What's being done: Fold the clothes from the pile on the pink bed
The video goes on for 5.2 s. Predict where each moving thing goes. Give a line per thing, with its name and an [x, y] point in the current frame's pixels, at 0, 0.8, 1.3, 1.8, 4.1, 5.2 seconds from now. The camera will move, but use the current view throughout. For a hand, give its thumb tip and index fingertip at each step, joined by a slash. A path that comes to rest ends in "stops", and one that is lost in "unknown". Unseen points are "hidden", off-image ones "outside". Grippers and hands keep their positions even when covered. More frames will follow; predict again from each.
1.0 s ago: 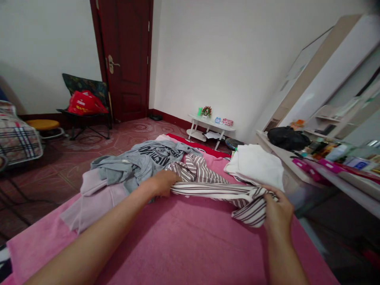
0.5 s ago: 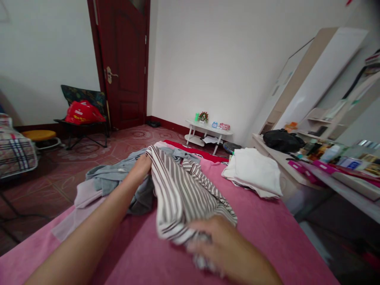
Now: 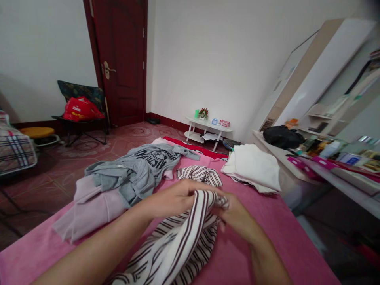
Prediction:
striped t-shirt: [184, 230] [248, 217] [242, 190] [222, 195] [193, 245] [211, 224]
left hand: [216, 200]/[228, 196] [231, 265]/[222, 212] unknown
right hand: [211, 206]/[209, 189] [310, 187]/[325, 184] [375, 209]/outside [319, 156]/[325, 144] outside/[262, 284] [242, 201]/[244, 193]

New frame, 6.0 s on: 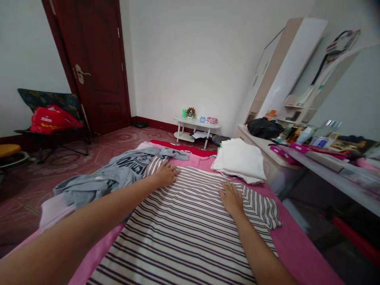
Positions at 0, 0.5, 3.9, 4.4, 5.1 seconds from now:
striped t-shirt: [190, 222] [192, 219] [201, 218] [206, 220] [215, 238]
left hand: [178, 177]/[180, 171] [173, 162]/[178, 160] unknown
right hand: [220, 189]/[222, 182] [238, 182]/[237, 179] [206, 179]/[207, 171] [208, 181]/[206, 176] [238, 176]/[241, 179]

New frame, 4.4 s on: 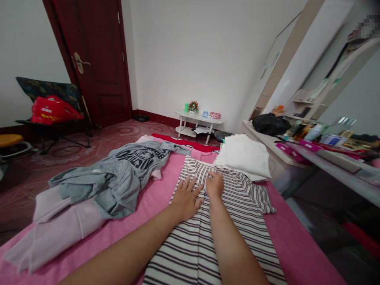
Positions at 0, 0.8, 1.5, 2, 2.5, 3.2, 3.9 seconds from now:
striped t-shirt: [207, 218] [216, 235] [201, 261] [197, 243] [196, 234] [201, 219] [197, 239]
left hand: [204, 200]/[203, 186] [204, 199]/[205, 186] [196, 188]/[198, 184] [193, 184]/[194, 178] [193, 184]/[194, 176] [189, 185]/[192, 169] [184, 197]/[189, 181]
right hand: [209, 178]/[207, 172] [242, 174]/[245, 176] outside unknown

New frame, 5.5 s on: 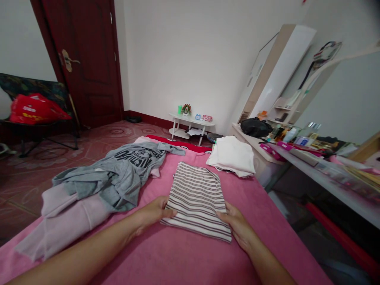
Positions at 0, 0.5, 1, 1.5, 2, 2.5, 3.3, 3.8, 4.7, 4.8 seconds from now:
striped t-shirt: [197, 199] [192, 232] [190, 234] [185, 231] [189, 237] [194, 230] [192, 227] [205, 169] [200, 194] [200, 194]
left hand: [181, 219]/[186, 214] [178, 218]/[182, 217] [202, 208]/[213, 203] [206, 194]/[204, 179] [212, 211]/[224, 191] [178, 194]/[164, 197] [175, 183]/[171, 172] [189, 148]/[187, 142] [206, 170]/[210, 162] [202, 178]/[203, 168]
right hand: [219, 216]/[212, 204] [216, 227]/[209, 213] [209, 223]/[202, 206] [205, 216]/[202, 203] [214, 204]/[214, 195] [220, 203]/[230, 191] [216, 195]/[221, 185] [230, 157]/[232, 151] [217, 162]/[217, 150] [208, 173]/[210, 165]

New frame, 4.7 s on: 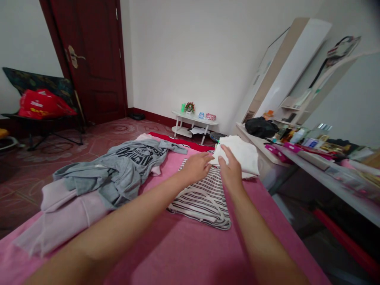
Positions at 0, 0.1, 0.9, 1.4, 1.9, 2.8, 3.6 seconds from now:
striped t-shirt: [203, 196] [203, 196] [203, 196] [198, 197] [205, 193] [237, 149] [232, 151]
left hand: [208, 170]/[211, 162] [203, 178]/[204, 168] [199, 186]/[197, 175] [182, 186]/[173, 183] [205, 201]/[209, 202] [190, 189]/[196, 188] [187, 186]/[193, 183]
right hand: [219, 162]/[220, 150] [209, 173]/[211, 165] [206, 186]/[210, 178] [217, 196]/[224, 193] [207, 190]/[208, 186] [255, 156]/[258, 155] [194, 181]/[194, 172]

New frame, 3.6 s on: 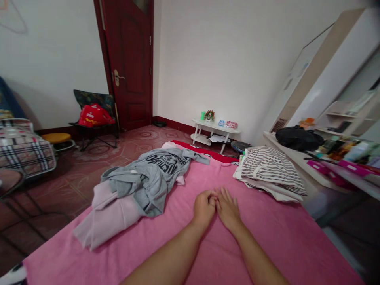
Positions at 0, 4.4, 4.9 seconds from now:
gray printed t-shirt: [151, 176] [241, 216] [242, 185]
left hand: [213, 201]/[220, 198] [199, 180]/[203, 179] [190, 165]/[193, 158]
right hand: [219, 196]/[219, 186] [278, 191]/[280, 191] [331, 198]/[341, 199]

